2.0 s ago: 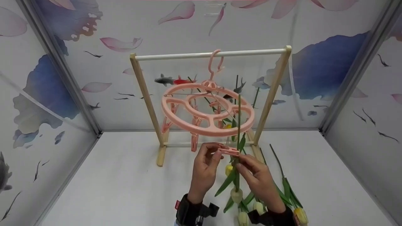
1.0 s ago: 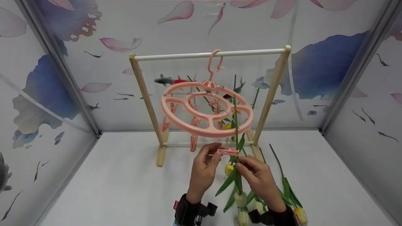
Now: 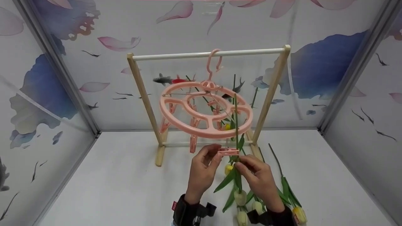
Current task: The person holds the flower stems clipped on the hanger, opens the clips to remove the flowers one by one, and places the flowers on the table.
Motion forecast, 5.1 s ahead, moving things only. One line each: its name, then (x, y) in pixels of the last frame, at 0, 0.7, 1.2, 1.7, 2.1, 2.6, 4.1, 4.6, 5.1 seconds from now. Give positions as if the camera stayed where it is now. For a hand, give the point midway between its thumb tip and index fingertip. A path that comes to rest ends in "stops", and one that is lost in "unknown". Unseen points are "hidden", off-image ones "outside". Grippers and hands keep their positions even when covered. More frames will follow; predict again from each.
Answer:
white tulip: (237, 161) (238, 161) (238, 161) (238, 162) (239, 161) (240, 161) (250, 157) (253, 156) (256, 157)
left hand: (224, 150) (224, 150) (224, 151) (224, 150) (224, 150) (224, 149) (227, 136) (229, 132) (233, 129)
right hand: (237, 161) (237, 161) (237, 161) (238, 161) (239, 161) (240, 161) (250, 158) (253, 157) (257, 157)

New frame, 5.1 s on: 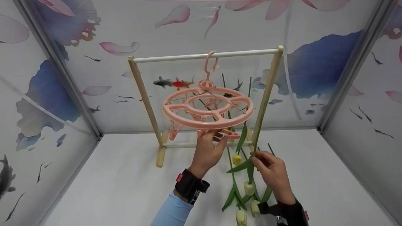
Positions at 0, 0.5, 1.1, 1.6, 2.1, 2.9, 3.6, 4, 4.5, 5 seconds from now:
white tulip: (253, 156) (254, 157) (251, 160) (251, 161) (250, 164) (247, 170) (245, 175) (244, 176) (240, 179) (235, 182)
left hand: (230, 129) (233, 130) (232, 131) (229, 133) (223, 140) (214, 150) (207, 158) (203, 163) stops
right hand: (254, 157) (254, 157) (252, 160) (252, 161) (251, 164) (249, 169) (247, 174) (245, 175) (242, 179) (237, 182)

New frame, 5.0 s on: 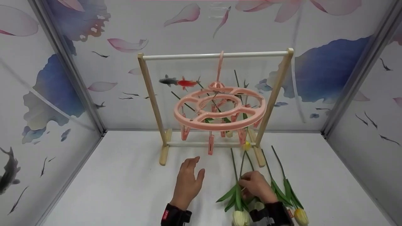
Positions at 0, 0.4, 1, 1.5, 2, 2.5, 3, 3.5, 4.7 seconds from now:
white tulip: (239, 183) (232, 185) (229, 184) (226, 186) stops
left hand: (205, 163) (205, 163) (205, 163) (206, 164) (206, 165) (206, 165) (206, 165) (204, 164) (191, 145)
right hand: (240, 183) (233, 185) (233, 184) (229, 186) (226, 188) (225, 188) (226, 188) (230, 184) (234, 175)

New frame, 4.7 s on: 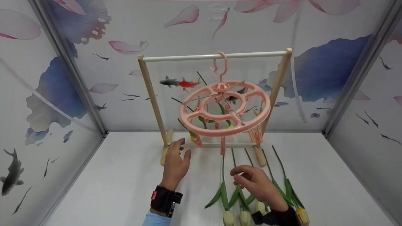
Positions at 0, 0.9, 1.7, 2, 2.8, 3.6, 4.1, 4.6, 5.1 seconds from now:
yellow tulip: (187, 129) (187, 129) (187, 129) (187, 129) (193, 136) (198, 139) (200, 141) (205, 144) (209, 147)
left hand: (191, 145) (188, 127) (194, 125) (195, 126) (192, 130) (198, 129) (200, 132) (202, 135) (206, 137)
right hand: (234, 174) (219, 166) (217, 147) (223, 144) (239, 141) (234, 153) (227, 156) (218, 157) (215, 152)

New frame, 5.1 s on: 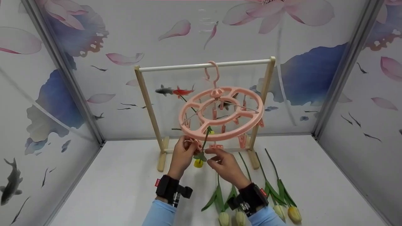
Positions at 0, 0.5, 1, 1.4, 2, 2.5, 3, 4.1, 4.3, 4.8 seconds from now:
yellow tulip: (203, 149) (208, 151) (212, 153) stops
left hand: (200, 140) (203, 143) (205, 142) (207, 144) (208, 145) (207, 145) stops

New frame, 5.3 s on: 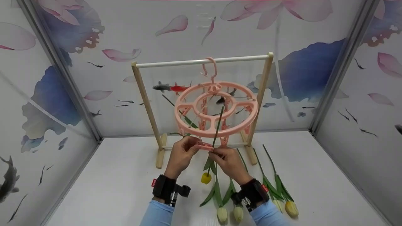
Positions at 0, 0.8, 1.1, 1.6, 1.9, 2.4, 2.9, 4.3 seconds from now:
yellow tulip: (212, 149) (213, 149) (213, 149) (213, 148) (214, 148) (214, 148) (217, 148) (229, 151)
right hand: (211, 155) (213, 154) (213, 154) (213, 154) (212, 154) (213, 154) (216, 154) (227, 155)

